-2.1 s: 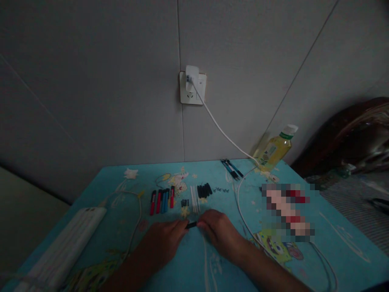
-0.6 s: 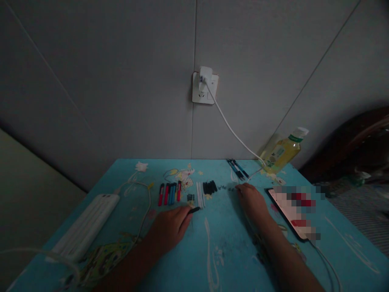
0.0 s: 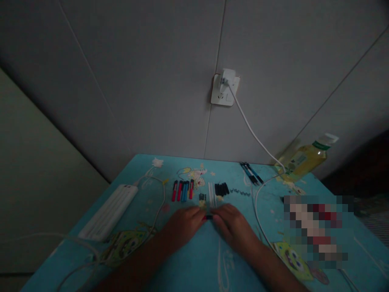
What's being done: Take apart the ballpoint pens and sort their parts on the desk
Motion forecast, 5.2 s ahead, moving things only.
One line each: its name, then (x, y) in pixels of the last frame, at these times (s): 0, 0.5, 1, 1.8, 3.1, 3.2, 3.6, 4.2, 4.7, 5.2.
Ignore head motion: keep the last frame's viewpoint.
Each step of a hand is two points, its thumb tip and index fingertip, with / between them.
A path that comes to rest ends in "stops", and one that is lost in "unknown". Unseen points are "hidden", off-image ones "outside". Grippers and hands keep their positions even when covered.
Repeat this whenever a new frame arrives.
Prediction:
red pen barrel: hidden (205, 218) (205, 218) hidden hidden hidden (197, 217) hidden hidden hidden
black pen grip section: (208, 217) (212, 217) (211, 217) (214, 215) (221, 206) (218, 208) (217, 215) (233, 189) (227, 184) (223, 180)
white ink refill: hidden hidden hidden hidden (201, 203) (202, 204) (200, 212) hidden hidden hidden
left hand: (204, 220)/(203, 219) (205, 222)/(201, 224) (204, 222)/(202, 222) (205, 220)/(206, 218) (203, 207)/(203, 214) (206, 209)/(207, 214) (208, 215)/(200, 225) (197, 205)/(201, 204) (200, 210)/(202, 213) (201, 210)/(202, 212)
right hand: (217, 217)/(213, 216) (214, 222)/(210, 219) (214, 221)/(209, 215) (216, 219)/(213, 217) (223, 208)/(223, 201) (221, 211)/(220, 204) (217, 218)/(216, 215) (235, 195)/(232, 187) (229, 175)/(229, 175) (217, 191)/(215, 190)

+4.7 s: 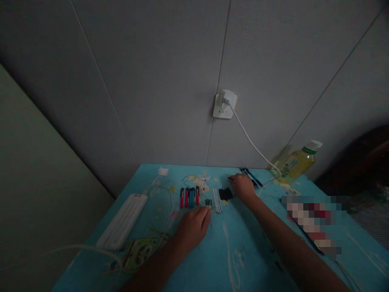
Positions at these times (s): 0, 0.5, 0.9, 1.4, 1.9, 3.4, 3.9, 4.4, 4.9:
white ink refill: hidden hidden (207, 205) (206, 204) (216, 202) (219, 198) stops
left hand: (209, 214)/(210, 217) (210, 214)/(210, 216) (204, 209)/(204, 210) (202, 209)/(201, 211) (201, 208)/(200, 207) (208, 217)/(216, 210) (209, 221)/(216, 212) (208, 220)/(215, 208) (212, 218)/(219, 210)
right hand: (232, 180)/(232, 180) (223, 195)/(220, 195) (220, 205)/(218, 206) (215, 202)/(215, 203) (226, 205)/(223, 204) (227, 208)/(222, 204) (226, 210)/(222, 205) (223, 212)/(218, 208) (216, 222)/(210, 211)

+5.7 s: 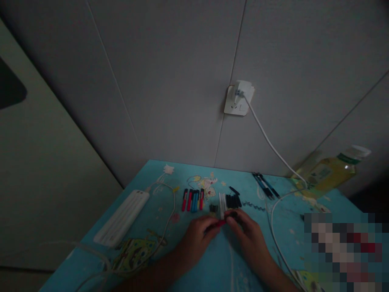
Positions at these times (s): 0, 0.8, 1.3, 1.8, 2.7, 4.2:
red pen barrel: (219, 223) (241, 208) (211, 204) (205, 199) stops
left hand: (221, 230)/(225, 227) (221, 233)/(222, 235) (230, 261)/(223, 255) (214, 222)/(212, 217) (211, 222)/(212, 225) (212, 223)/(213, 226)
right hand: (229, 221)/(225, 214) (244, 207)/(244, 200) (209, 195)/(211, 190) (212, 207)/(209, 209) (226, 177)/(224, 176) (220, 180)/(221, 180)

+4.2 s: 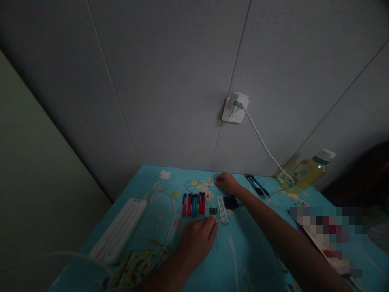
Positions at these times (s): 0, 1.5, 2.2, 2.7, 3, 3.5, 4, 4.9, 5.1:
blue pen barrel: (249, 180) (225, 228) (218, 232) hidden hidden hidden hidden hidden hidden
black pen grip section: (259, 191) hidden (228, 229) (226, 229) (226, 231) (225, 229) (225, 226) stops
small silver pen tip: hidden hidden hidden (232, 229) (232, 228) (232, 226) (232, 225) (239, 214) (257, 203)
left hand: (215, 225)/(215, 229) (220, 231)/(226, 221) (219, 235)/(219, 229) (217, 233)/(217, 230) (218, 235)/(215, 239) (219, 233)/(215, 236) (217, 231)/(216, 232) stops
right hand: (216, 183)/(217, 183) (234, 224)/(230, 235) (232, 231)/(225, 229) (234, 225)/(233, 240) (233, 229)/(232, 238) (234, 228)/(229, 231) (234, 227)/(229, 226) (242, 220)/(236, 217) (258, 206)/(254, 203)

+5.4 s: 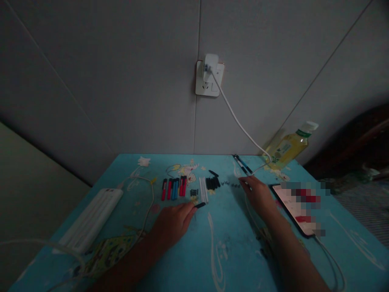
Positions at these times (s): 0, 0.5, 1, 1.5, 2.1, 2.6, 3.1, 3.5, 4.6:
black pen grip section: (200, 205) (200, 206) (202, 209) (204, 212) (203, 210) (206, 205) (223, 191) (221, 187) (218, 183)
left hand: (194, 211)/(194, 210) (194, 211)/(194, 210) (197, 214)/(196, 213) (199, 217)/(196, 215) (198, 217)/(196, 214) (196, 212)/(197, 209) (192, 208)/(192, 211) stops
right hand: (243, 182)/(240, 180) (246, 188)/(241, 181) (229, 193)/(225, 188) (206, 214)/(203, 212) (207, 213)/(202, 211) (211, 207)/(208, 204) (226, 189)/(225, 189) (222, 191)/(217, 182) (222, 187)/(218, 182)

